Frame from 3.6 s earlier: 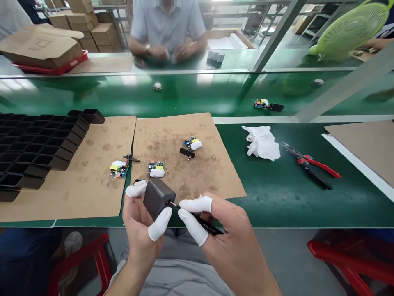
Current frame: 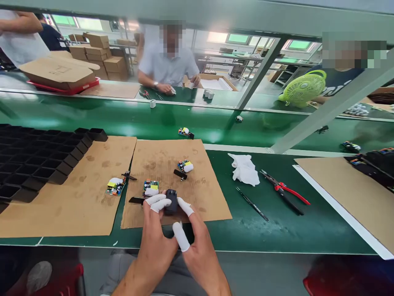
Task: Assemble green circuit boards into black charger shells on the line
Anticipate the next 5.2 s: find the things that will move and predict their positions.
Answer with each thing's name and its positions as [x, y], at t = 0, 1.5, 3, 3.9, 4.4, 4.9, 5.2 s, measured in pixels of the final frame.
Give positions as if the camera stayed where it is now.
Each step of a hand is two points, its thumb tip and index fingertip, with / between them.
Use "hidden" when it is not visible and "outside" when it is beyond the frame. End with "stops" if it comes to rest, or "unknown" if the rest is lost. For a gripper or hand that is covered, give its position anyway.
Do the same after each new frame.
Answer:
black charger with orange USB port: [171, 202] [168, 203] [175, 197] [189, 201] [182, 198] [184, 193] [181, 195]
left hand: [172, 221]/[170, 200] [156, 217]/[157, 208] [159, 217]/[157, 209] stops
right hand: [173, 224]/[177, 200] [175, 215]/[164, 200] [182, 204]/[172, 192] [198, 201]/[197, 192] [187, 207]/[175, 198] [188, 203]/[179, 191] [186, 200]/[179, 193]

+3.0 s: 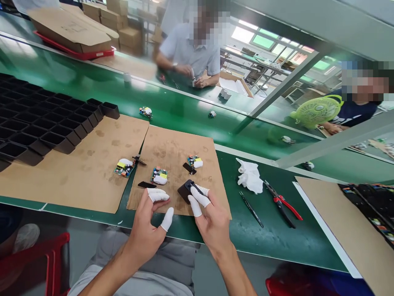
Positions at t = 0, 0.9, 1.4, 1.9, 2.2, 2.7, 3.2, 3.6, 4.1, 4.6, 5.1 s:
black charger with orange USB port: [188, 192] [202, 198] [194, 193] [199, 190] [194, 190] [193, 188] [214, 188] [215, 181] [186, 172] [166, 169] [161, 162]
left hand: [169, 207]/[169, 199] [169, 208]/[167, 200] [170, 208]/[169, 200] [170, 208]/[169, 200] [170, 208]/[169, 200] [170, 209]/[170, 200] [169, 214]/[170, 203] [170, 214]/[172, 204] [173, 218]/[177, 207] [168, 181]/[172, 167] [165, 176]/[165, 166]
right hand: [193, 199]/[187, 186] [213, 200]/[212, 191] [196, 203]/[190, 192] [200, 199]/[197, 187] [197, 196]/[193, 188] [192, 196]/[192, 191] [222, 189]/[212, 183] [222, 181]/[210, 176] [182, 179]/[192, 174] [167, 177]/[173, 155] [163, 152]/[163, 146]

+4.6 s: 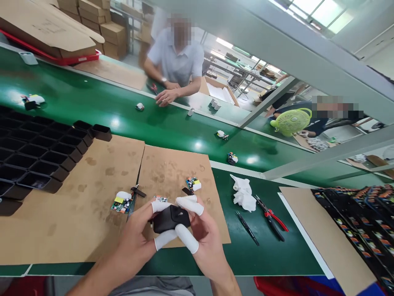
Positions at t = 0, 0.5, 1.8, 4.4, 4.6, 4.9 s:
black charger with orange USB port: [171, 219] [166, 221] [118, 99] stops
green circuit board with wired black plug cover: [232, 158] [232, 158] [209, 149] hidden [262, 155] [260, 154]
black hollow charger shell: hidden hidden hidden [211, 136] [207, 140] [204, 152]
left hand: [172, 227]/[175, 208] [170, 226]/[167, 208] [152, 155]/[146, 154] [209, 170]/[197, 113] [220, 164]/[207, 120] [208, 169]/[206, 133]
right hand: [172, 228]/[176, 201] [169, 210]/[168, 199] [207, 143]/[211, 139] unknown

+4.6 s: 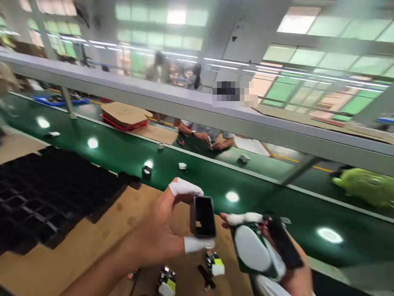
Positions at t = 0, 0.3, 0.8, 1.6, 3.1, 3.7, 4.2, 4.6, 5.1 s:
green circuit board with wired black plug cover: [262, 247] [256, 244] [252, 258] [274, 262] [231, 259] [226, 253] [222, 252] [218, 249] [217, 245]
black hollow charger shell: [203, 216] [204, 227] [205, 233] [202, 222] [203, 243] [202, 241] stops
left hand: [215, 246]/[203, 197] [208, 247]/[204, 207] [201, 247]/[205, 211] [217, 254]/[198, 207] [212, 268]/[212, 224] [211, 264]/[211, 222] [212, 265]/[213, 224] [211, 262]/[213, 222] [212, 262]/[213, 220]
right hand: [253, 256]/[250, 225] [236, 284]/[241, 218] [248, 287]/[243, 231] [273, 260]/[269, 233] [217, 289]/[233, 230] [215, 271]/[229, 228] [214, 270]/[226, 231] [215, 266]/[221, 228] [206, 267]/[219, 227]

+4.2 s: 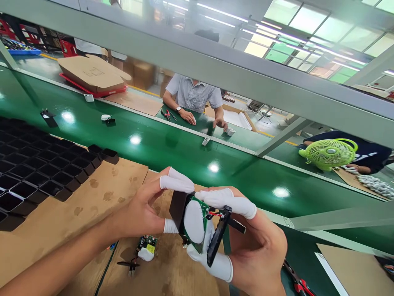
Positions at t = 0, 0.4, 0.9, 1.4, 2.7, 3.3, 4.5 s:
green circuit board with wired black plug cover: [200, 223] [196, 220] [195, 216] [237, 247] [196, 220] [195, 219] [201, 221]
black hollow charger shell: [179, 210] [178, 210] [179, 209] [188, 212] [178, 211] stops
right hand: [190, 238]/[207, 202] [192, 234]/[201, 199] [182, 237]/[199, 198] [208, 265]/[230, 216] [182, 239]/[200, 199] [184, 239]/[201, 198] [194, 235]/[207, 201]

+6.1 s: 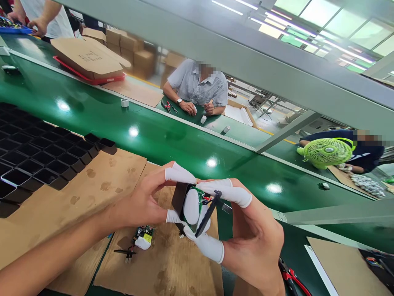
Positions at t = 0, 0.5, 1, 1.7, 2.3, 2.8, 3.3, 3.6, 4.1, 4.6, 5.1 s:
green circuit board with wired black plug cover: [196, 210] [194, 203] [194, 203] outside outside outside outside outside outside hidden hidden
black hollow charger shell: [179, 201] [180, 200] [186, 205] outside outside outside outside outside outside outside [177, 292]
left hand: [191, 225]/[198, 182] [187, 223]/[195, 182] [191, 225]/[193, 179] outside/[139, 278] outside outside outside outside outside/[127, 285] outside outside/[159, 293]
right hand: [185, 228]/[203, 190] [182, 216]/[197, 188] [195, 205]/[204, 175] outside outside outside outside outside outside [179, 292]/[167, 266] outside/[179, 276]

